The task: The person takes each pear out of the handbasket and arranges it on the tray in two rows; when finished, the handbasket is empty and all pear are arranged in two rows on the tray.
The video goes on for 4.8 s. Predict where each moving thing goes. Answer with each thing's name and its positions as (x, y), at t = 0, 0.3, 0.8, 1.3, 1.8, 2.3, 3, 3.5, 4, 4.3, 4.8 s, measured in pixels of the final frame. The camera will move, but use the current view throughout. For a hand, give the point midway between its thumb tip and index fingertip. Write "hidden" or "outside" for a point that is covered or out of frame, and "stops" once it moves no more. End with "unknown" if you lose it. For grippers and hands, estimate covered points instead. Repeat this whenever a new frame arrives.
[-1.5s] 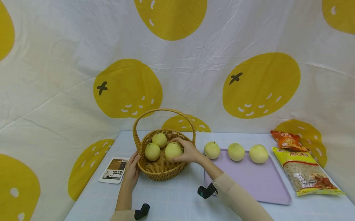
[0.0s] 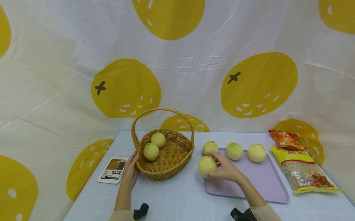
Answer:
yellow-green pear: (207, 166) (211, 171) (212, 175) (211, 179) (211, 180) (210, 178) (210, 181) (209, 179) (210, 180) (212, 179) (212, 182)
right hand: (205, 166) (209, 171) (210, 175) (209, 179) (211, 174) (209, 173) (207, 176) (206, 177) (208, 176) (210, 178) (203, 166)

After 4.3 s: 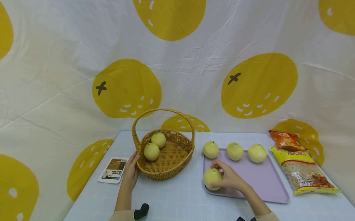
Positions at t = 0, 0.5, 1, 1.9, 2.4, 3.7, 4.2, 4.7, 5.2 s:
yellow-green pear: (151, 152) (151, 152) (151, 152) (151, 152) (152, 151) (162, 156) (167, 155) (179, 148) (199, 147)
right hand: (210, 178) (203, 166) (180, 148) (156, 143) (149, 150) (157, 155) (162, 152) (174, 147) (195, 145)

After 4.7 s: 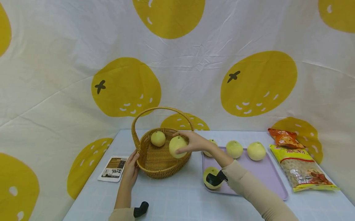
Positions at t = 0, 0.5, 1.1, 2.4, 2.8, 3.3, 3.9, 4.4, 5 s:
yellow-green pear: (178, 147) (199, 145) (223, 151) (232, 176) (232, 180) stops
right hand: (173, 145) (195, 144) (220, 150) (231, 175) (232, 180) (233, 181) (221, 157) (191, 143) (163, 138)

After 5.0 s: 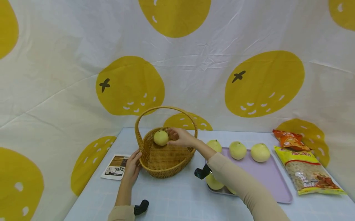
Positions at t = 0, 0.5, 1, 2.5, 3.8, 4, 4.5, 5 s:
yellow-green pear: (161, 138) (161, 138) (159, 140) (159, 149) (231, 151) (247, 155) (267, 176) (269, 187)
right hand: (166, 138) (159, 136) (157, 141) (154, 149) (228, 152) (245, 154) (267, 175) (269, 187)

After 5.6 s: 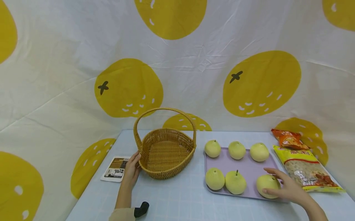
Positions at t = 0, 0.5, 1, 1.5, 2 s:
right hand: (266, 181) (268, 183) (264, 181) (251, 178) (236, 178)

